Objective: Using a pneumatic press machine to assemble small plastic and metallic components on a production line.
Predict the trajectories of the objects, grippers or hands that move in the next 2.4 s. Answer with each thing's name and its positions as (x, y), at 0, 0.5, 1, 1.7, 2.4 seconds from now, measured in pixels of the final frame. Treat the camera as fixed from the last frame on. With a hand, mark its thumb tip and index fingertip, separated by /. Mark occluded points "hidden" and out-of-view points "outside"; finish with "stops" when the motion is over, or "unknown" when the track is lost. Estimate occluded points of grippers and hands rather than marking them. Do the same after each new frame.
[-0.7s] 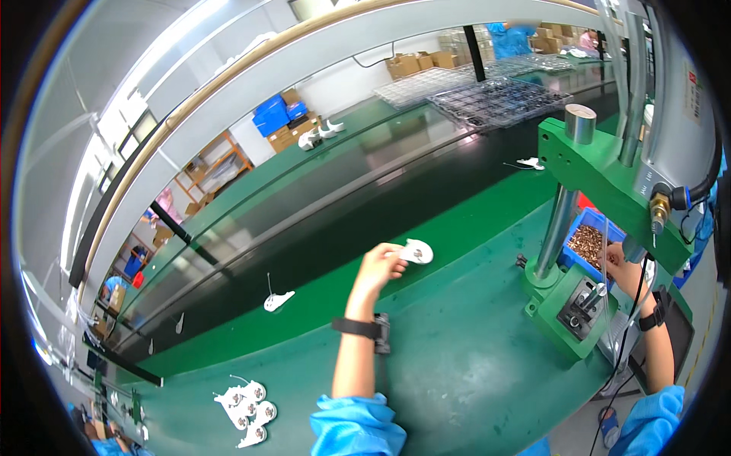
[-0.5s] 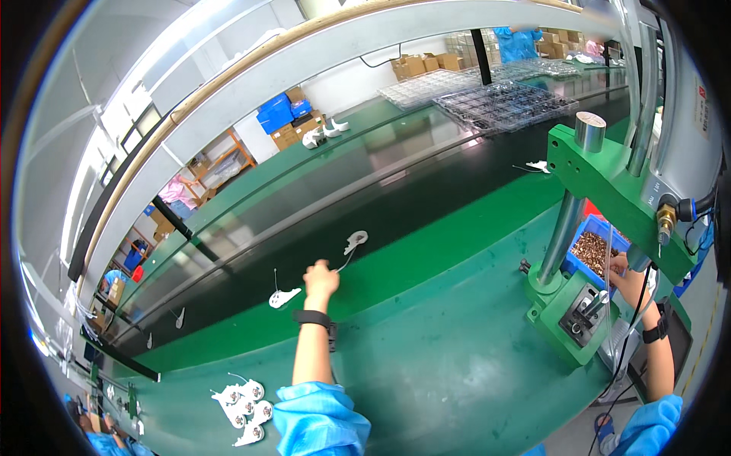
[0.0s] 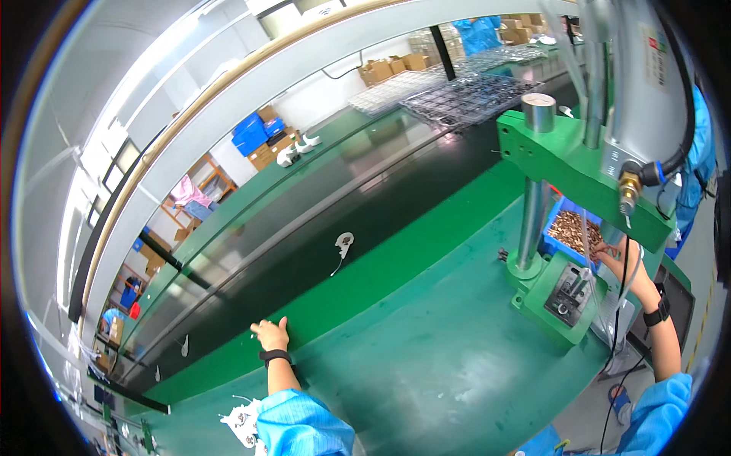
white plastic housing with metal insert and wire: (275, 313) (280, 309) (616, 264) (620, 264) (611, 267)
left hand: (283, 320)/(266, 326) (270, 314)/(267, 310) (571, 260)/(573, 247) (566, 270)/(564, 259) (560, 278)/(561, 270)
right hand: (604, 255)/(606, 249) (618, 268)/(618, 263) (611, 287)/(611, 280) (614, 271)/(610, 268) (620, 269)/(616, 262)

